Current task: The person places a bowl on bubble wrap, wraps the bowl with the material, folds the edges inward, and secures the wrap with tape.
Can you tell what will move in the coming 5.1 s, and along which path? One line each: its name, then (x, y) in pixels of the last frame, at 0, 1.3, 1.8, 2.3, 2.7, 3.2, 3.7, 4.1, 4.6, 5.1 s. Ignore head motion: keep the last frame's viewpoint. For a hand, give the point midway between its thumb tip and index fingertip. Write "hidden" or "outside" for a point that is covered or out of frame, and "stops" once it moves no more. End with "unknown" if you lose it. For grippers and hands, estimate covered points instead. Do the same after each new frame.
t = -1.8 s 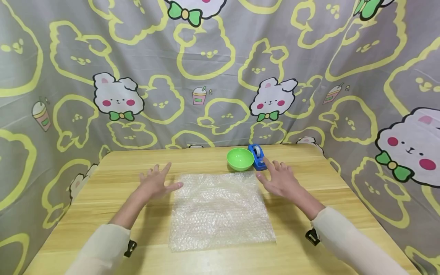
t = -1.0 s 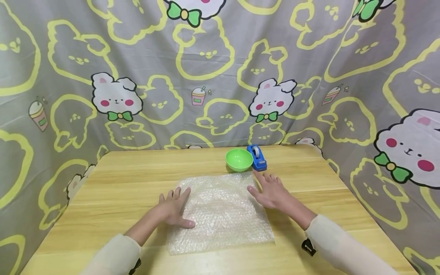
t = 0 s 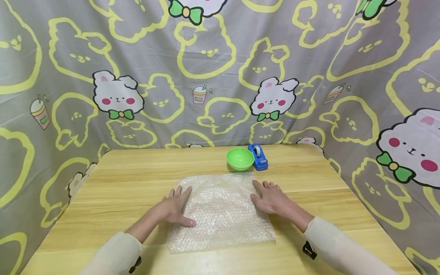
green plastic bowl: (240, 160) (240, 160) (240, 160) (240, 160) (240, 160) (240, 159) (240, 159) (242, 159) (240, 156) (226, 169)
right hand: (254, 189) (258, 149) (257, 149) (254, 153) (253, 155) (254, 156) (255, 157) (256, 156) (254, 153) (239, 164)

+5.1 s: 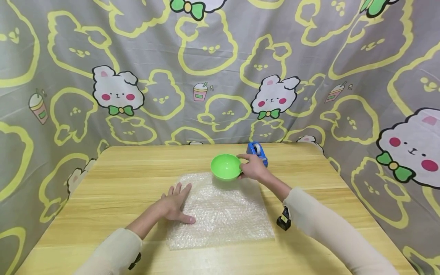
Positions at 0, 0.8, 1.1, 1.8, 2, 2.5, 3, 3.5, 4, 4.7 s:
green plastic bowl: (226, 167) (218, 189) stops
right hand: (240, 162) (231, 181) (230, 182) (226, 181) (222, 184) (222, 188) stops

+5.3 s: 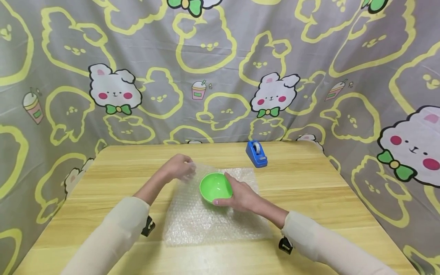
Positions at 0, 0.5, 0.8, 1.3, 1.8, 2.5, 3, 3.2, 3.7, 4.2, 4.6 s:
left hand: (194, 169) (204, 172) (208, 176) (204, 182) (206, 186) (210, 189) (209, 191) (209, 193) stops

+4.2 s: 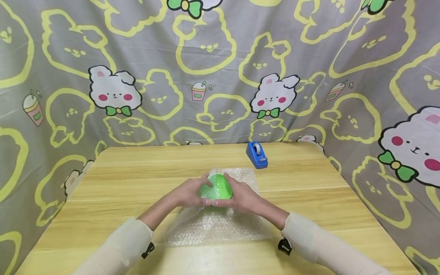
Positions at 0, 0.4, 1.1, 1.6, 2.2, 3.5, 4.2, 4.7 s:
right hand: (220, 187) (224, 182) (254, 172) (244, 175) (232, 175) (226, 179) (225, 186) (226, 181)

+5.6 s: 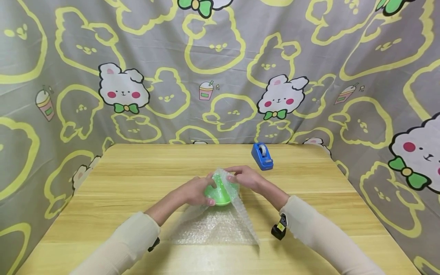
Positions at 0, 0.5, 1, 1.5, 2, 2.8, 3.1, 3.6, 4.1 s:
left hand: (215, 197) (215, 198) (217, 197) (221, 188) (221, 189) (219, 189) (219, 188) (220, 186) (221, 184)
right hand: (226, 174) (226, 174) (226, 175) (225, 176) (225, 176) (234, 176) (234, 176) (233, 175) (236, 177)

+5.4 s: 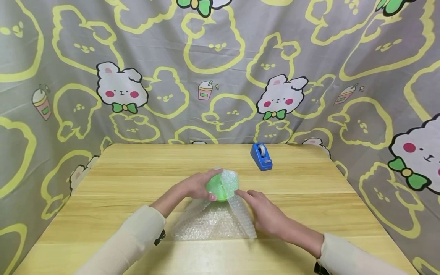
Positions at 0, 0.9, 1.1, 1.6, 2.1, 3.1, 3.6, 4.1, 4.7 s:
clear bubble wrap sheet: (219, 205) (219, 205) (218, 204) (217, 202) (215, 198) stops
right hand: (249, 205) (246, 210) (246, 208) (247, 201) (240, 189) (233, 179) stops

